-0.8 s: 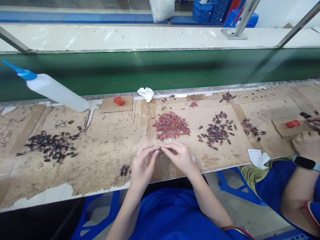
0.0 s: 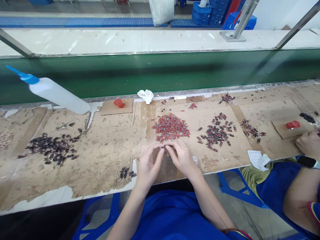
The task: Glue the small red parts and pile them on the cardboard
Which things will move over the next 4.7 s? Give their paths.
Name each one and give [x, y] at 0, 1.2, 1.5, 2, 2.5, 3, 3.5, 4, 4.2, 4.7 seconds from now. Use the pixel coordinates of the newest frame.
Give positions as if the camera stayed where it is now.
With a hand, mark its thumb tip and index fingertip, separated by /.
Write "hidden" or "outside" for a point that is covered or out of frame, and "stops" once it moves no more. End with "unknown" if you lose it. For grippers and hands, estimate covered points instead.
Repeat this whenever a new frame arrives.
small clear glue bottle with teal tip: [192, 159] [189, 157] [182, 156] [177, 156] [177, 157] [176, 158] [167, 153] [164, 159] stops
small dark plastic part: hidden [151, 154] [160, 157] [160, 157] [160, 157] [160, 157] [147, 153] [163, 156] [165, 154] [166, 153]
small red part: hidden [176, 146] [176, 146] [176, 146] [176, 146] [176, 146] [176, 146] [180, 145] [179, 143] [168, 152]
left hand: [163, 151]/[163, 145] [146, 158]/[152, 155] [158, 156]/[159, 156] [157, 157]/[159, 155] [157, 158]/[159, 156] [157, 157]/[159, 156] [144, 156]/[148, 153] [160, 158]/[162, 153] [162, 156]/[164, 154] [163, 155]/[166, 153]
right hand: [166, 147]/[161, 147] [184, 159]/[189, 152] [176, 156]/[181, 155] [171, 156]/[178, 158] [172, 155]/[177, 157] [170, 157]/[177, 158] [166, 160]/[169, 152] [180, 146]/[178, 149] [180, 144]/[179, 146] [171, 153]/[165, 153]

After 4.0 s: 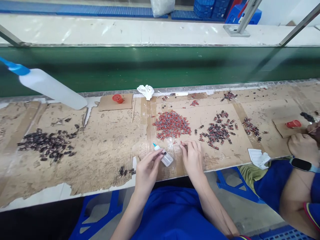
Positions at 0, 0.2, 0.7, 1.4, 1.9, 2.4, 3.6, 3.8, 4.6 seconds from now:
small clear glue bottle with teal tip: [165, 157] [165, 157] [165, 157] [165, 157] [165, 157] [162, 156] [187, 152] [185, 152] [184, 152]
small dark plastic part: [164, 153] [166, 152] [167, 151] [167, 151] [174, 150] hidden hidden hidden hidden
small red part: [182, 143] [181, 141] [170, 150] [169, 150] [175, 150] hidden hidden hidden hidden
left hand: [162, 156]/[164, 151] [163, 154]/[165, 152] [164, 153]/[167, 150] [167, 154]/[167, 150] [174, 156]/[173, 149] [151, 161]/[157, 155] [162, 158]/[165, 153] [162, 157]/[165, 154] [162, 157]/[164, 156]
right hand: [181, 144]/[179, 146] [181, 141]/[180, 143] [172, 151]/[167, 151] [169, 151]/[166, 151] [179, 151]/[174, 149] [161, 161]/[165, 146] [185, 150]/[184, 152] [182, 151]/[181, 153] [183, 150]/[180, 152]

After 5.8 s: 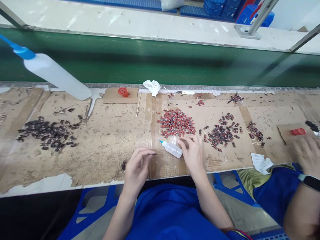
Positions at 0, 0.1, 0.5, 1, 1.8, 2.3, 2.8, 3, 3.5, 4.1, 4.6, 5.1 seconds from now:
small clear glue bottle with teal tip: [172, 149] [172, 149] [172, 149] [172, 149] [172, 149] [172, 149] [169, 150] [175, 147] [199, 149] [184, 149] stops
small dark plastic part: [155, 154] [160, 155] [165, 150] [169, 151] [174, 153] [202, 143] hidden hidden hidden hidden hidden hidden
small red part: hidden [178, 140] [175, 145] [170, 150] [175, 152] [203, 142] hidden hidden hidden hidden hidden hidden
left hand: [150, 154]/[155, 154] [155, 154]/[160, 154] [162, 152]/[164, 151] [165, 153]/[168, 152] [173, 156]/[174, 154] [178, 158]/[178, 149] [123, 159]/[125, 161] [129, 154]/[135, 153] [163, 154]/[165, 150] stops
right hand: [179, 140]/[177, 140] [179, 140]/[177, 141] [176, 145]/[173, 147] [172, 151]/[168, 151] [175, 154]/[172, 148] [206, 144]/[202, 142] [167, 156]/[171, 146] [173, 153]/[174, 146] [198, 145]/[194, 143] [178, 148]/[183, 151] stops

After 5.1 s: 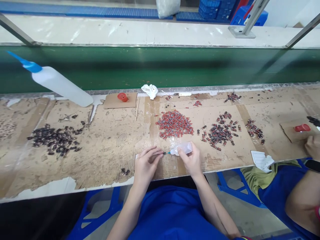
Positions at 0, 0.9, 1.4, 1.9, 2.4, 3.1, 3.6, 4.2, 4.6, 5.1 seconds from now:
small clear glue bottle with teal tip: [182, 149] [196, 148] [196, 148] [196, 148] [196, 148] [196, 148] [196, 148] [185, 151] stops
small dark plastic part: [165, 153] [162, 151] [166, 145] [168, 149] [168, 153] hidden hidden hidden hidden hidden
small red part: hidden [194, 134] [173, 145] [170, 148] [169, 152] hidden hidden hidden hidden hidden
left hand: [161, 154]/[162, 152] [159, 155]/[161, 152] [165, 148]/[166, 145] [165, 152]/[169, 150] [167, 154]/[168, 153] [137, 166]/[141, 166] [158, 158]/[161, 157] [164, 156]/[165, 152] stops
right hand: [178, 148]/[183, 151] [194, 134]/[193, 136] [176, 146]/[170, 144] [171, 149]/[166, 149] [170, 154]/[167, 152] [204, 142]/[205, 136] [190, 153]/[192, 144] [181, 148]/[182, 152] [178, 149]/[179, 152] [181, 147]/[181, 149]

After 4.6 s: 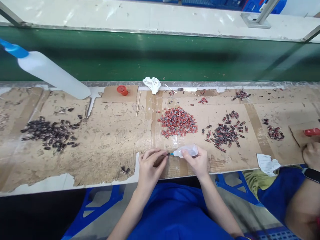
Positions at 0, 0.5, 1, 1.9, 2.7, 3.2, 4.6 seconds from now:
small clear glue bottle with teal tip: [186, 151] [188, 150] [187, 150] [176, 155] [176, 155] hidden [178, 158]
small dark plastic part: [169, 154] [169, 153] [169, 154] [162, 158] [154, 150] [156, 151] hidden
left hand: [165, 156]/[167, 153] [165, 156]/[167, 154] [165, 156]/[167, 154] [159, 160]/[164, 158] [151, 154]/[154, 149] [154, 155]/[157, 151] [141, 160]/[142, 156]
right hand: [181, 150]/[181, 152] [185, 148]/[184, 150] [184, 147]/[184, 151] [177, 131]/[174, 135] [156, 150]/[153, 151] [156, 150]/[154, 151] [175, 160]/[174, 149]

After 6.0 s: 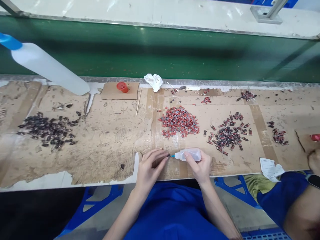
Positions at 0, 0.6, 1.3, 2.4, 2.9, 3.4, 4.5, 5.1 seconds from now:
small clear glue bottle with teal tip: [189, 155] [190, 154] [194, 153] [195, 158] [195, 158] [195, 158] [195, 158] [194, 154]
small dark plastic part: [169, 156] [169, 155] [169, 156] [151, 148] [158, 150] [161, 153] hidden hidden
small red part: hidden hidden hidden [160, 144] [160, 150] [163, 152] hidden hidden
left hand: [166, 158]/[167, 153] [166, 158]/[166, 151] [166, 157]/[167, 150] [147, 151]/[151, 148] [154, 153]/[158, 151] [158, 156]/[161, 153] [133, 157]/[126, 150] [136, 159]/[137, 156]
right hand: [184, 152]/[182, 153] [187, 152]/[185, 153] [193, 150]/[192, 146] [161, 144]/[157, 143] [161, 151]/[157, 151] [164, 153]/[160, 155] [225, 142]/[221, 139] [189, 155]/[190, 148]

